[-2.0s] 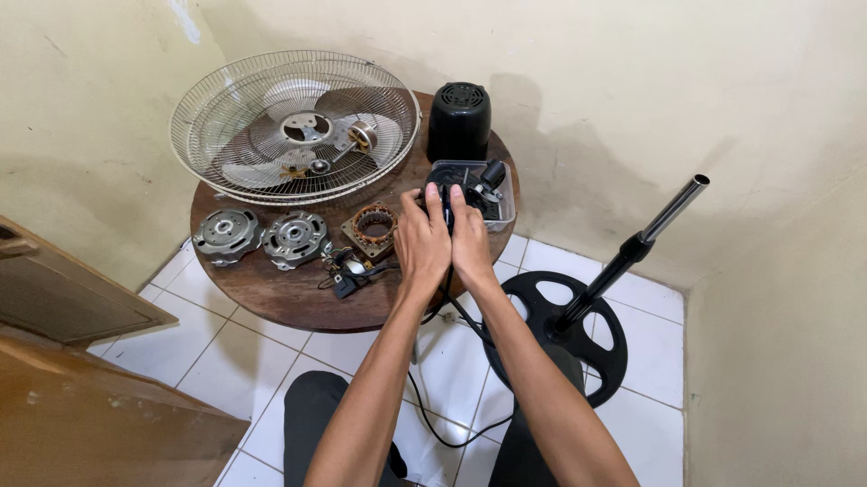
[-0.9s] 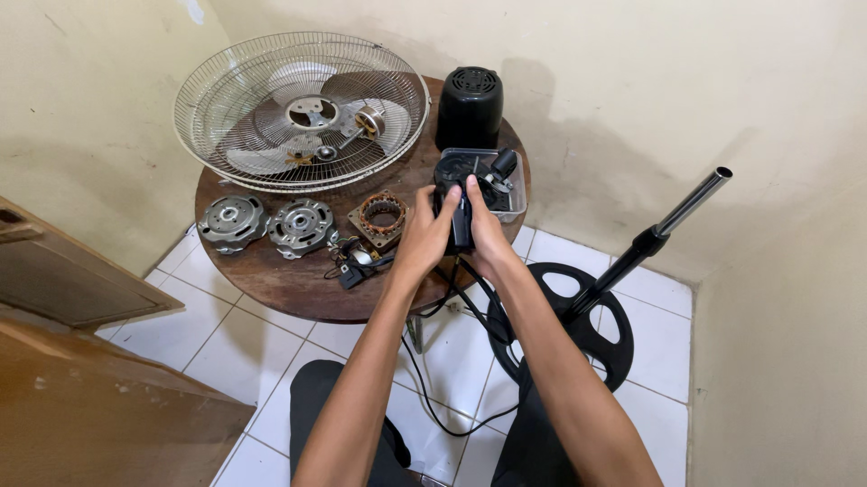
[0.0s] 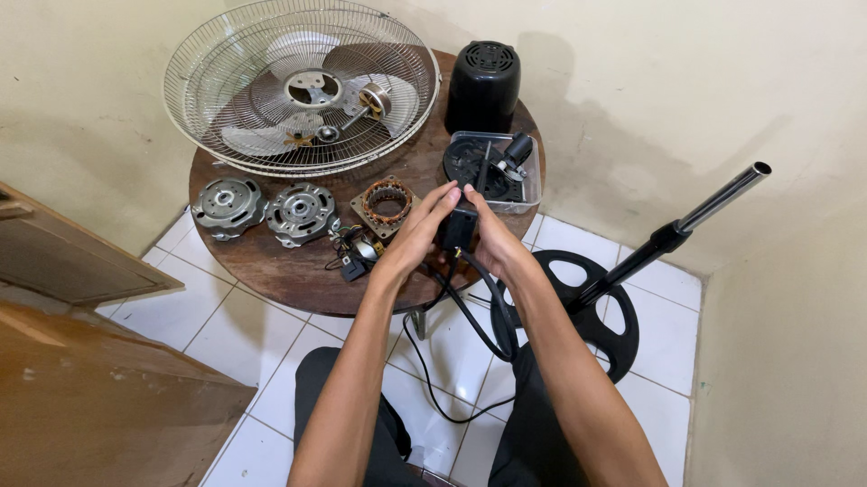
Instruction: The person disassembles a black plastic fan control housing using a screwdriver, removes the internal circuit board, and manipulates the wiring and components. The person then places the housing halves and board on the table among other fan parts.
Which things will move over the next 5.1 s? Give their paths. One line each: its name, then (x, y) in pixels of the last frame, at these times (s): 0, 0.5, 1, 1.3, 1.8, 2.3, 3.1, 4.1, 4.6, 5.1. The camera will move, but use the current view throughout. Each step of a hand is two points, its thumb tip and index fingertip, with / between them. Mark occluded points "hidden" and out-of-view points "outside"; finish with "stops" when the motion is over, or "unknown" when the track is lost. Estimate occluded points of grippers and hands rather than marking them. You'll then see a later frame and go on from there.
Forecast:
black plastic fan control housing with cables: (458, 225) (459, 214) (460, 209) (463, 210) (482, 200) (496, 213) (484, 213) (458, 216) (461, 211) (456, 222)
left hand: (450, 194)/(453, 185) (459, 208)/(451, 175) (450, 190)/(457, 164) (451, 188)/(458, 157) (473, 179)/(476, 158) (489, 173)/(495, 172) (480, 175)/(479, 188) (453, 181)/(451, 201) (467, 212)/(459, 180) (468, 217)/(460, 189)
right hand: (470, 184)/(442, 205) (483, 180)/(448, 203) (464, 224)/(468, 165) (468, 223)/(470, 164) (496, 205)/(490, 164) (511, 184)/(489, 169) (495, 196)/(472, 183) (473, 223)/(472, 171) (461, 235)/(469, 190) (450, 253)/(464, 201)

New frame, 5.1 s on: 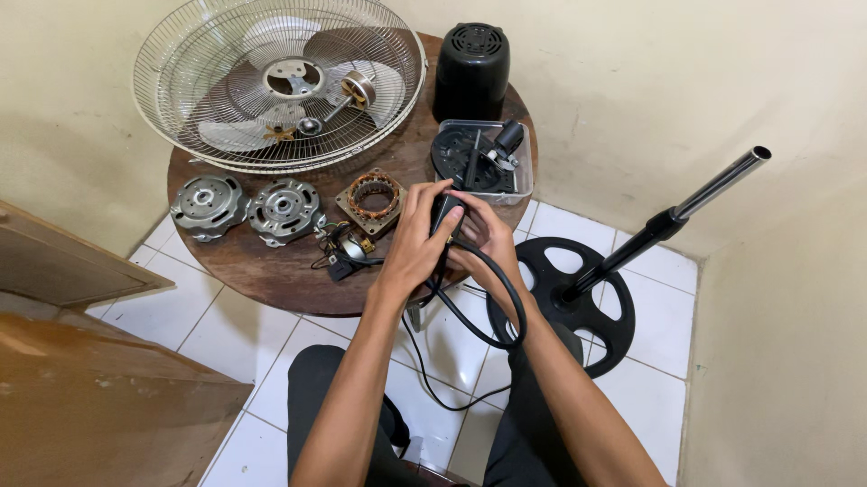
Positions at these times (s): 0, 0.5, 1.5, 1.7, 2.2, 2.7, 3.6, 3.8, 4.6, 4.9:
left hand: (458, 211)/(448, 182) (449, 198)/(441, 200) (457, 204)/(444, 194) (455, 196)/(448, 194) (447, 195)/(445, 192) (458, 208)/(450, 189) (433, 190)/(442, 185) (435, 190)/(441, 186) (442, 185)/(442, 188) (435, 182)/(437, 187)

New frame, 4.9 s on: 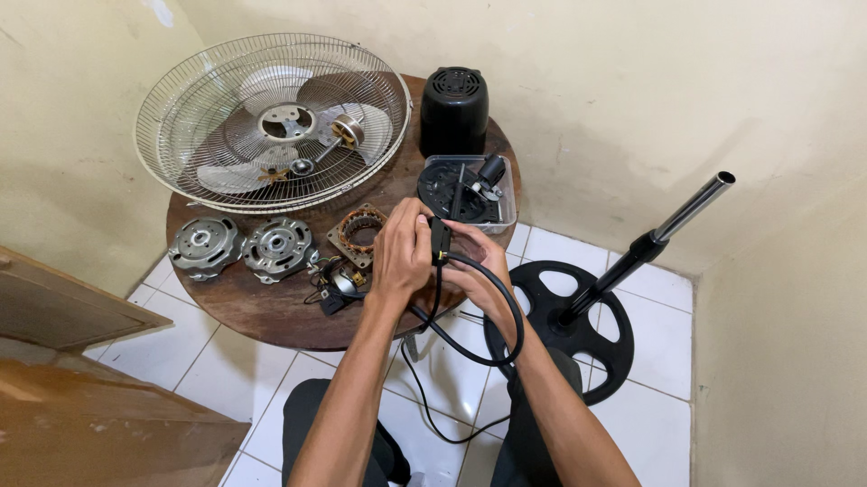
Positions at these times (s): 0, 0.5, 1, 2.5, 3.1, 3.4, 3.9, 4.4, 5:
left hand: (420, 217)/(424, 221) (444, 220)/(425, 216) (437, 224)/(425, 225) (432, 227)/(427, 224) (430, 240)/(434, 217) (433, 240)/(436, 220) (442, 256)/(444, 226) (431, 265)/(428, 216) (401, 267)/(407, 223)
right hand: (434, 272)/(442, 223) (436, 270)/(445, 218) (430, 272)/(438, 222) (430, 274)/(436, 228) (445, 264)/(450, 222) (447, 266)/(451, 223) (445, 271)/(454, 219) (452, 247)/(462, 211) (452, 276)/(469, 235)

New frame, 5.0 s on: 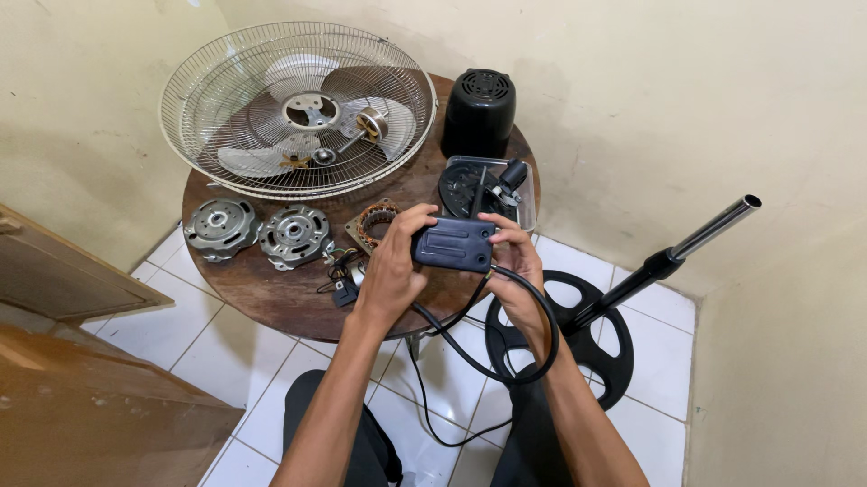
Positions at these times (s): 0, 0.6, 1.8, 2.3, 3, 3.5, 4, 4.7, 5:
black plastic fan control housing with cables: (454, 245) (460, 246) (453, 246) (454, 245) (460, 238) (454, 227) (452, 230) (492, 235) (492, 241)
black-handled screwdriver: (478, 193) (478, 193) (478, 193) (478, 193) (478, 193) (478, 193) (478, 193) (471, 172) (471, 172)
left hand: (419, 263)/(431, 219) (427, 262)/(438, 221) (432, 270)/(433, 220) (433, 266)/(441, 213) (440, 264)/(452, 208) (402, 248)/(407, 187) (345, 250)/(352, 232) (478, 188)/(466, 172) (468, 188)/(460, 172)
right hand: (470, 277)/(491, 237) (478, 275)/(498, 218) (483, 286)/(485, 216) (531, 243)/(489, 224) (489, 273)/(494, 197) (473, 259)/(489, 210) (466, 255)/(480, 220) (492, 264)/(520, 230) (495, 268)/(514, 234)

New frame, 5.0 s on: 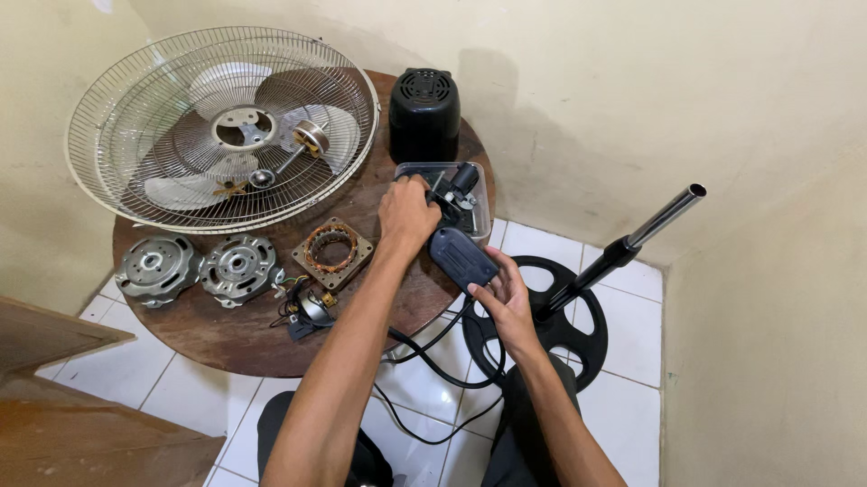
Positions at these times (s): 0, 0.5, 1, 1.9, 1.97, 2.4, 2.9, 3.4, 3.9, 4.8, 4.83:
black plastic fan control housing with cables: (463, 260) (433, 265) (417, 264) (418, 255) (418, 253) (421, 254) (420, 257) (421, 252) stops
black-handled screwdriver: (433, 188) (375, 229) (408, 313) (427, 297) (429, 296) (427, 304) (425, 315) (430, 300) hidden hidden hidden
left hand: (433, 204)/(423, 187) (382, 230)/(383, 210) (407, 308)/(421, 282) (419, 291)/(425, 278) (421, 292)/(429, 276) (414, 303)/(430, 272) (428, 307)/(412, 287) (424, 287)/(426, 281) (426, 298)/(428, 282) stops
right hand: (470, 289)/(485, 249) (453, 293)/(449, 245) (436, 289)/(441, 247) (436, 286)/(441, 244) (436, 285)/(441, 244) (434, 286)/(441, 245) (432, 289)/(440, 247) (433, 287)/(442, 249) stops

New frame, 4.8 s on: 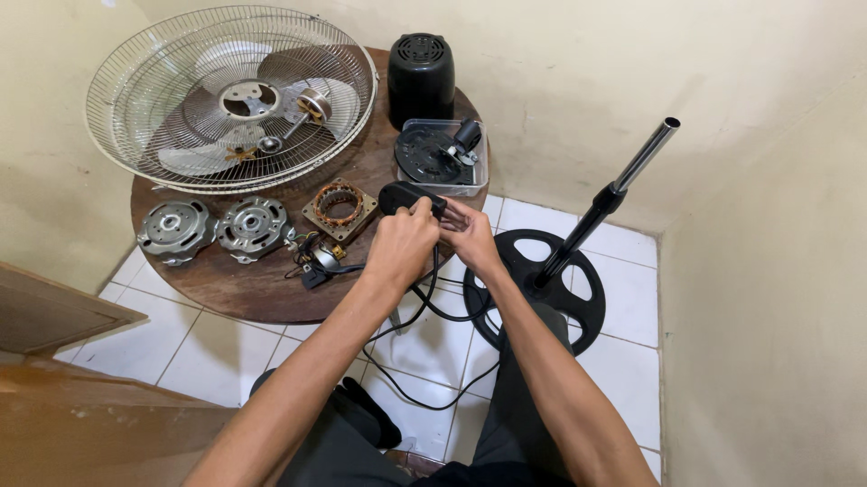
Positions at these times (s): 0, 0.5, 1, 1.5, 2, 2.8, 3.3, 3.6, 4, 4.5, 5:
left hand: (415, 239)/(419, 227) (424, 229)/(421, 226) (425, 226)/(409, 214) (428, 220)/(422, 216) (420, 234)/(423, 213) (417, 233)/(413, 218) (410, 242)/(413, 227) (419, 226)/(414, 224) (401, 239)/(410, 223) (415, 227)/(417, 220) (421, 228)/(419, 225)

